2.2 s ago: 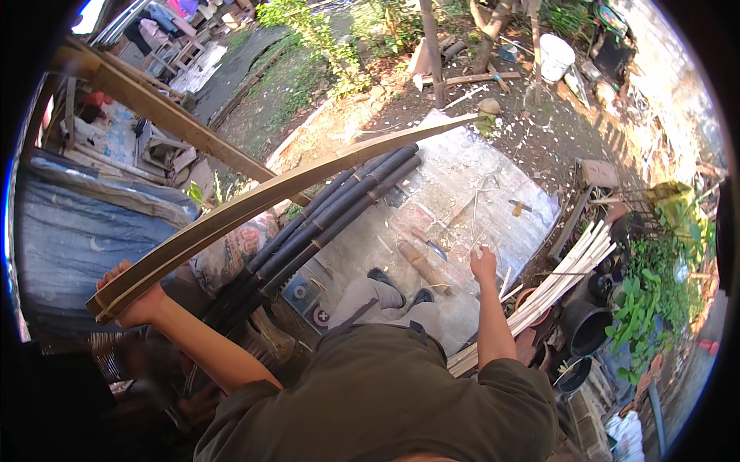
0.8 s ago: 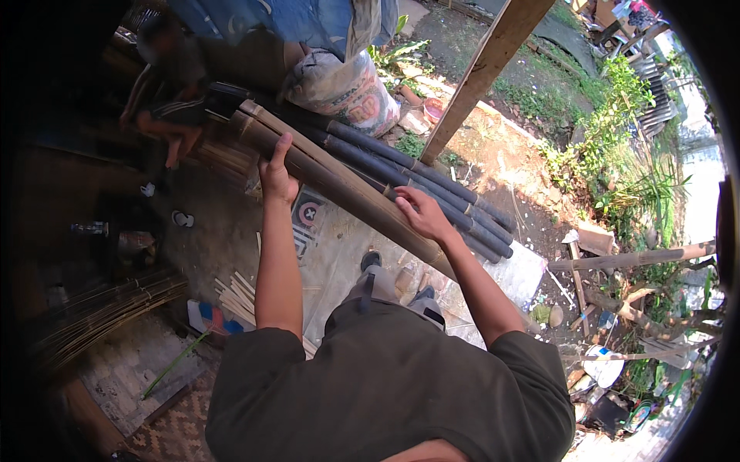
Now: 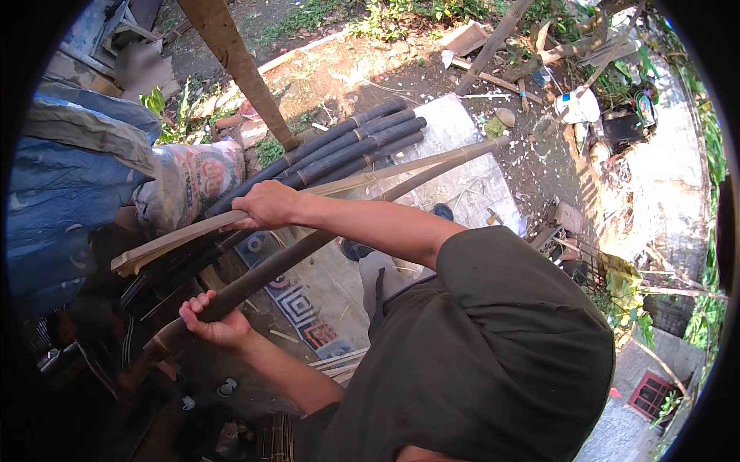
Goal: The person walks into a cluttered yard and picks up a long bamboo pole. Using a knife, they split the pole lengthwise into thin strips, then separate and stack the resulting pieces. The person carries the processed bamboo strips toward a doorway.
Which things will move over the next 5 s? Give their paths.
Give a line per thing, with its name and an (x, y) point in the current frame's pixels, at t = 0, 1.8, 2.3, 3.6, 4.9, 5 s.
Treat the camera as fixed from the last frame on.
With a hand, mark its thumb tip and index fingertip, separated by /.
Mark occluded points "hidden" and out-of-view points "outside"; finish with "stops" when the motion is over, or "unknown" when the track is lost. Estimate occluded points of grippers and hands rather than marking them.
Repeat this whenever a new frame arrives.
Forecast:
long split bamboo strip: (318, 240) (362, 243) (265, 287) (262, 216) (275, 251) (266, 249)
long split bamboo strip: (318, 244) (363, 248) (270, 295) (296, 316) (275, 261) (266, 259)
long split bamboo strip: (324, 188) (328, 197) (272, 170) (347, 194) stops
long brown bamboo strip: (324, 192) (329, 202) (274, 175) (347, 197) stops
left hand: (181, 315)/(192, 311) (185, 329)/(192, 315) (191, 318)/(191, 304) (230, 382)/(237, 364) (212, 304)/(218, 260) (220, 290)/(229, 250)
right hand: (233, 233)/(248, 215) (204, 267)/(201, 259) (205, 218)/(187, 195) (177, 214)/(192, 215) (252, 267)/(266, 243) (249, 268)/(256, 242)

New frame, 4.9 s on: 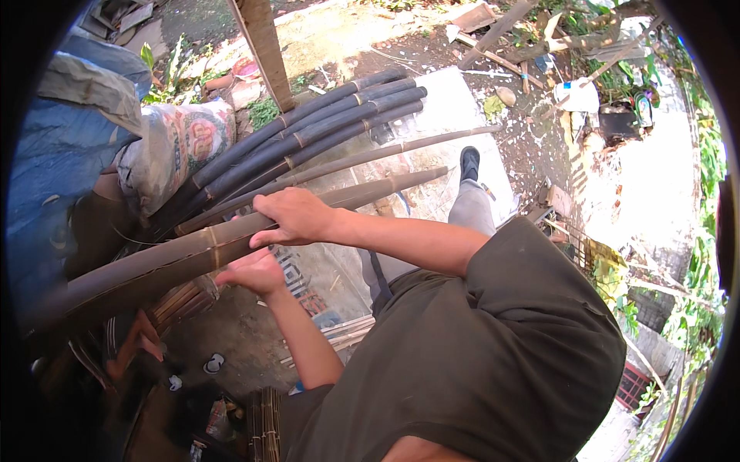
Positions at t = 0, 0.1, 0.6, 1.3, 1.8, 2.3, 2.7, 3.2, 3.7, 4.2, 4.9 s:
long split bamboo strip: (283, 219) (273, 217) (286, 217) (308, 79) (297, 211) (343, 216) (333, 223) (302, 219) (281, 221) (314, 214) (314, 214)
long split bamboo strip: (283, 231) (274, 230) (292, 233) (345, 307) (305, 259) (340, 228) (342, 230) (304, 228) (285, 232) (320, 223) (320, 223)
long split bamboo strip: (347, 161) (347, 161) (347, 161) (347, 161) (347, 161) (347, 161) (347, 161) (347, 161) (347, 161) (316, 178) (300, 252)
long brown bamboo strip: (347, 164) (347, 164) (347, 164) (347, 164) (347, 164) (347, 164) (347, 164) (347, 164) (347, 164) (318, 182) (305, 261)
left hand: (210, 283)/(215, 230) (220, 266)/(228, 219) (227, 279)/(240, 253) (279, 383)/(289, 361) (225, 310)/(240, 292) (268, 263)/(279, 234) (287, 239)/(290, 237) (348, 257)/(345, 262) (370, 292)/(371, 292) (347, 287)/(346, 287) (156, 329)/(153, 302)
right hand: (259, 238)/(272, 210) (255, 239)/(261, 209) (278, 227)/(288, 214) (284, 80)/(299, 84) (279, 224)/(293, 212) (346, 228)/(344, 210) (371, 229)/(358, 204) (358, 212)/(350, 194) (315, 212)/(304, 194) (339, 181)/(335, 166) (398, 228)/(386, 206)

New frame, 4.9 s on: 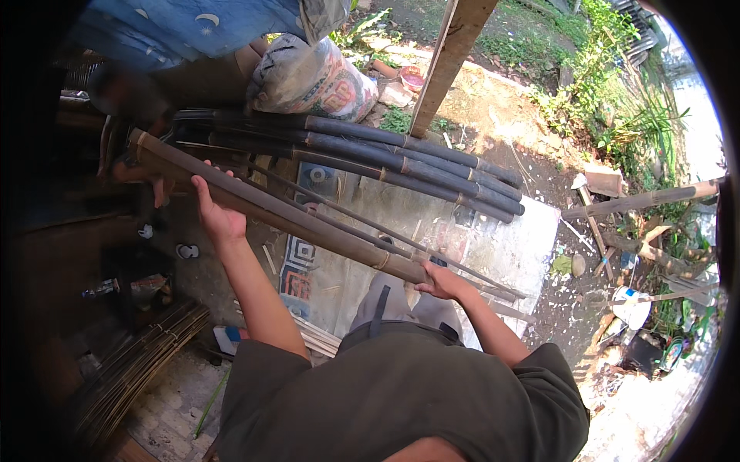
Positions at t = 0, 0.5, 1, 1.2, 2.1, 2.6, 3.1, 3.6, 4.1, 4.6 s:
long split bamboo strip: (341, 237) (364, 230) (368, 266) (352, 290) (387, 274) (408, 256) (396, 220) (429, 159) (470, 163) (464, 260)
long brown bamboo strip: (338, 246) (356, 241) (364, 276) (346, 298) (374, 283) (394, 262) (382, 269) (328, 308) (338, 278) (340, 293)
left hand: (193, 181)/(208, 163) (216, 143)/(230, 132) (220, 153)/(223, 136) (207, 189)/(216, 174) (198, 186)/(225, 165) (270, 227)/(302, 186) (312, 237)/(340, 235) (243, 331)/(287, 319) (238, 254)/(264, 246) (229, 255)/(251, 247)
right hand: (417, 289)/(422, 267) (312, 164)/(316, 136) (137, 125)/(178, 110) (134, 140)/(170, 134) (406, 245)/(414, 239) (347, 225)/(364, 229) (367, 193)/(373, 205) (419, 118)/(421, 132) (440, 109)/(442, 127) (426, 218)/(434, 220)

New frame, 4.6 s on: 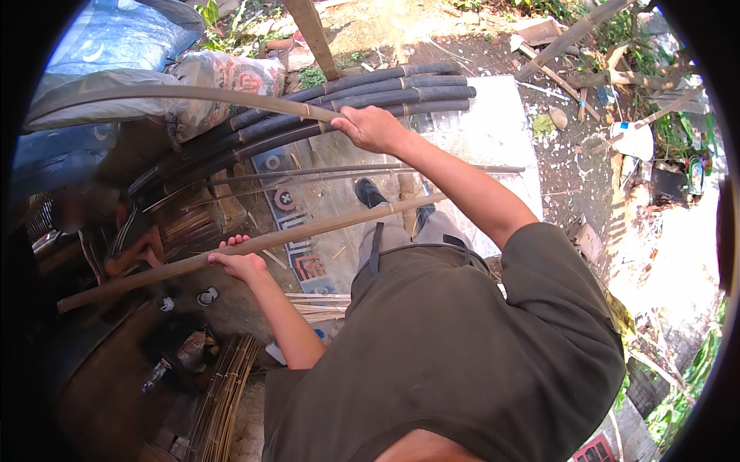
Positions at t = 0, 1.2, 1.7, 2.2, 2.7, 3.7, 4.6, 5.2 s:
long split bamboo strip: (341, 174) (341, 174) (341, 174) (341, 174) (341, 174) (341, 174) (341, 174) (360, 154)
long split bamboo strip: (353, 122) (378, 197) (332, 189) (363, 182) (371, 174) (313, 164) (345, 172) (365, 176)
long brown bamboo strip: (301, 232) (336, 274) (314, 287) (323, 275) (333, 268) (279, 272) (301, 255) (324, 255)
left hand: (208, 258)/(224, 242) (290, 283)/(308, 271) (276, 293)/(294, 281) (248, 298)/(264, 283) (249, 296)/(266, 279) (252, 286)/(267, 272) (242, 266)/(258, 259) (238, 263)/(254, 256)
right hand: (333, 122)/(352, 123) (399, 196)/(415, 187) (325, 192)/(342, 184) (318, 191)/(330, 188) (303, 181)/(313, 180) (288, 167)/(294, 166) (340, 172)/(349, 165) (344, 171)/(345, 166)

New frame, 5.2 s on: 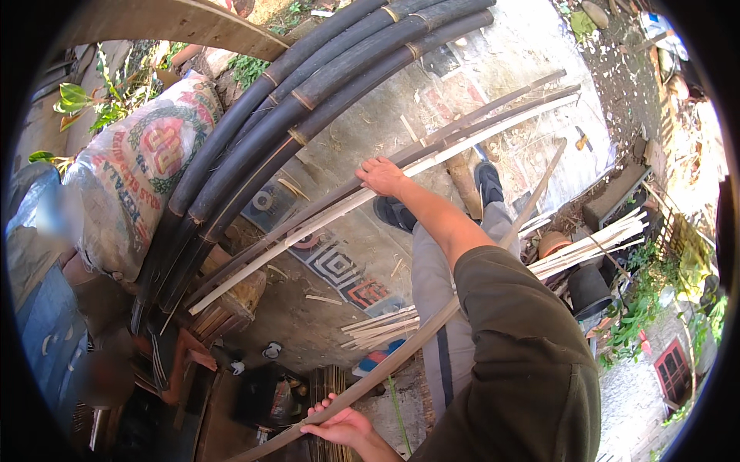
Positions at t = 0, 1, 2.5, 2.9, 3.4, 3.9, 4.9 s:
long split bamboo strip: (387, 161) (387, 161) (373, 204) (474, 177) (688, 151) hidden hidden
long split bamboo strip: (387, 173) (380, 205) (377, 270) (635, 423) hidden hidden hidden
long split bamboo strip: (399, 177) (372, 193) (376, 236) (533, 264) hidden hidden hidden
long brown bamboo strip: (399, 356) (403, 363) (392, 413) (420, 440) (640, 406) hidden hidden
left hand: (300, 428)/(313, 411) (310, 436)/(321, 417) outside/(334, 440) outside outside/(605, 461) unknown
right hand: (365, 184)/(362, 175) (393, 205)/(389, 191) (454, 207)/(447, 192) (625, 251)/(633, 228) unknown

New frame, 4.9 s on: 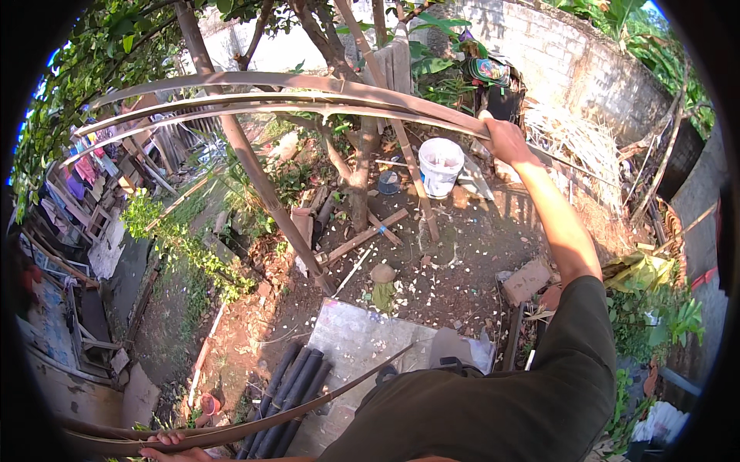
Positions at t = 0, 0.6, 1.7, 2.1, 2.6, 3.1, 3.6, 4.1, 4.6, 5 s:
long split bamboo strip: (393, 109) (476, 31) (384, 40) (418, 65) stops
long split bamboo strip: (393, 97) (480, 29) (385, 37) (413, 38) (454, 37) (461, 57) (441, 71) (434, 84) (464, 139) (475, 158)
long split bamboo strip: (391, 115) (472, 34) (378, 36) (413, 65) stops
long brown bamboo strip: (231, 434) (247, 368) (309, 138) (364, 67) (351, 66) (364, 60) (396, 54) (392, 96) (415, 162) (419, 209)
left hand: (141, 439)/(148, 427) (114, 356)/(133, 355) (273, 110)/(269, 125) (346, 46)/(344, 58) (326, 24)/(317, 38) outside/(322, 1) outside outside (355, 97)/(361, 101) (344, 170)/(354, 170)
right hand: (484, 138)/(484, 120) (543, 104)/(544, 97) (384, 39)/(392, 40) (410, 42)/(415, 44) (452, 45)/(454, 47) (465, 69)/(463, 72) (467, 94)/(465, 96) (474, 103)/(472, 107) (481, 140)/(477, 146) (481, 159)/(477, 161)

